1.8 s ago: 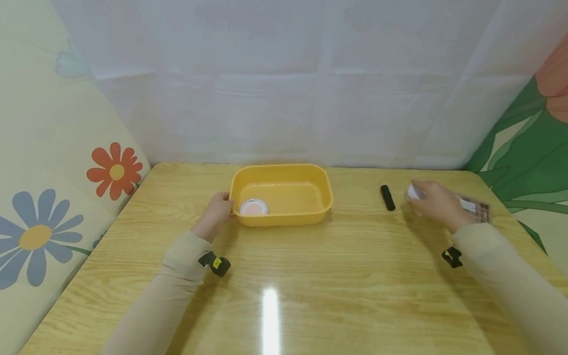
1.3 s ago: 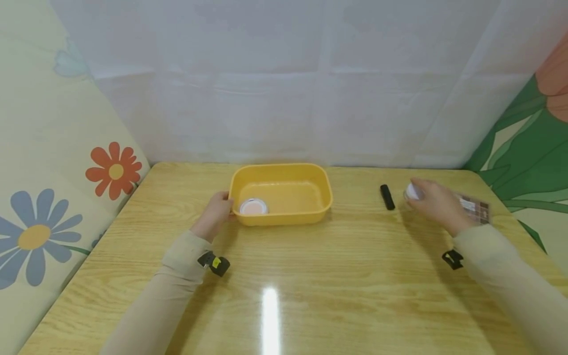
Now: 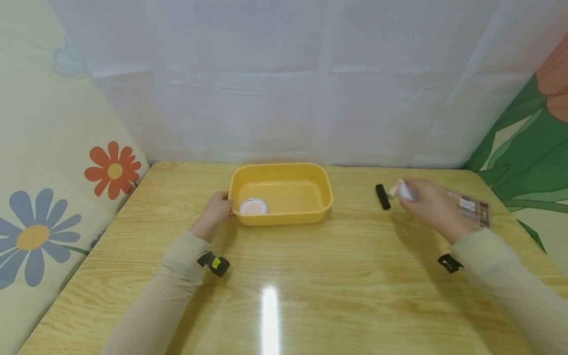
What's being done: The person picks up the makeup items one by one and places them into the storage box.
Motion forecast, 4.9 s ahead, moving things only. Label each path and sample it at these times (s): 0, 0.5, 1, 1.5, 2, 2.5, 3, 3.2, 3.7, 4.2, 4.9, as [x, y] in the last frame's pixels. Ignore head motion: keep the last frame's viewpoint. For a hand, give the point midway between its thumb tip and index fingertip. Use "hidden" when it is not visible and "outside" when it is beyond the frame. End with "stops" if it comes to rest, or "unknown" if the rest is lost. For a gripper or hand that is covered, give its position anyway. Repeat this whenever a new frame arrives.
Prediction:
small round jar with white lid: [406, 192] [398, 193] [385, 192] [375, 194] [371, 193] [364, 194] [357, 194] [352, 193] [344, 194] [333, 197] [323, 199]
right hand: [408, 190] [398, 190] [386, 189] [375, 192] [371, 192] [364, 192] [357, 192] [352, 191] [344, 191] [333, 195] [323, 198]

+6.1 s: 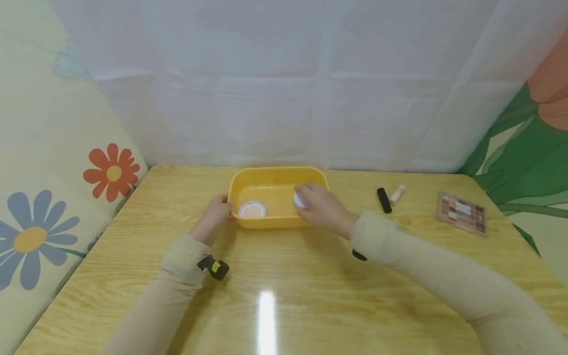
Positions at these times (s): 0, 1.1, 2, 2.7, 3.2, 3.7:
small round jar with white lid: [301, 200] [286, 199] [279, 200] [275, 201] [271, 200] [270, 201]
right hand: [298, 200] [283, 202] [277, 201] [278, 203] [274, 203] [272, 204]

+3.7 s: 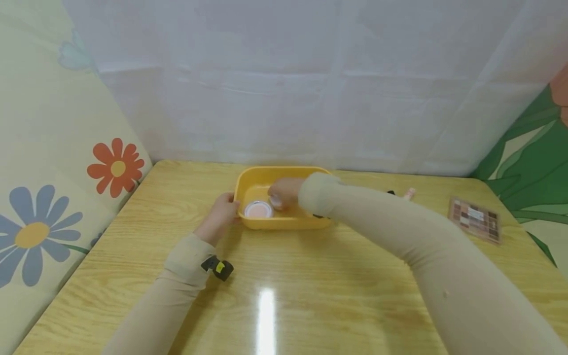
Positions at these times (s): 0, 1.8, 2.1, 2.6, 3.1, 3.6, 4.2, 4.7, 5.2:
small round jar with white lid: [277, 201] [256, 192] stops
right hand: [279, 204] [265, 194] [266, 187] [276, 180] [287, 182] [295, 185] [305, 187] [319, 188] [334, 188]

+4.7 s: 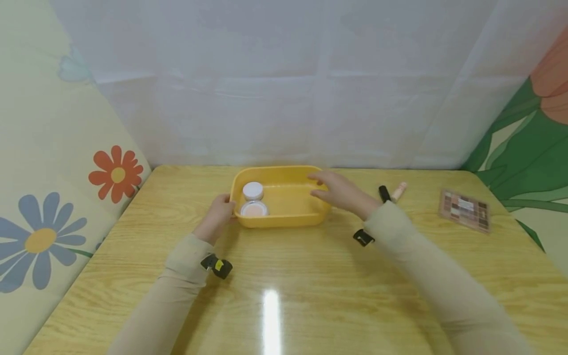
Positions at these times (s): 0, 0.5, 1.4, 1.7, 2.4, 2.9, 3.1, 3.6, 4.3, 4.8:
right hand: [311, 185] [325, 185] [351, 187] [359, 188] [378, 191] [388, 193] [390, 194] [400, 194] [422, 200] [433, 202]

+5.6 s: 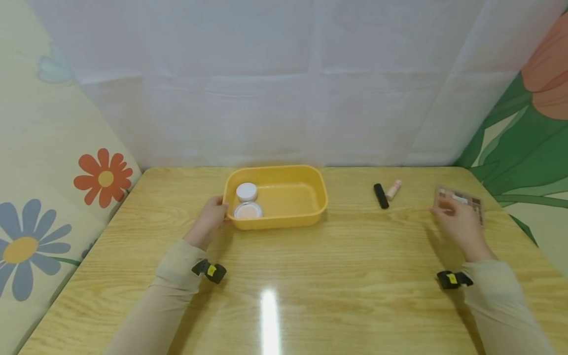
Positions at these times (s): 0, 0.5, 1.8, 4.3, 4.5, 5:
right hand: [441, 204] [446, 205] [461, 213] [461, 202] [471, 201] [462, 203]

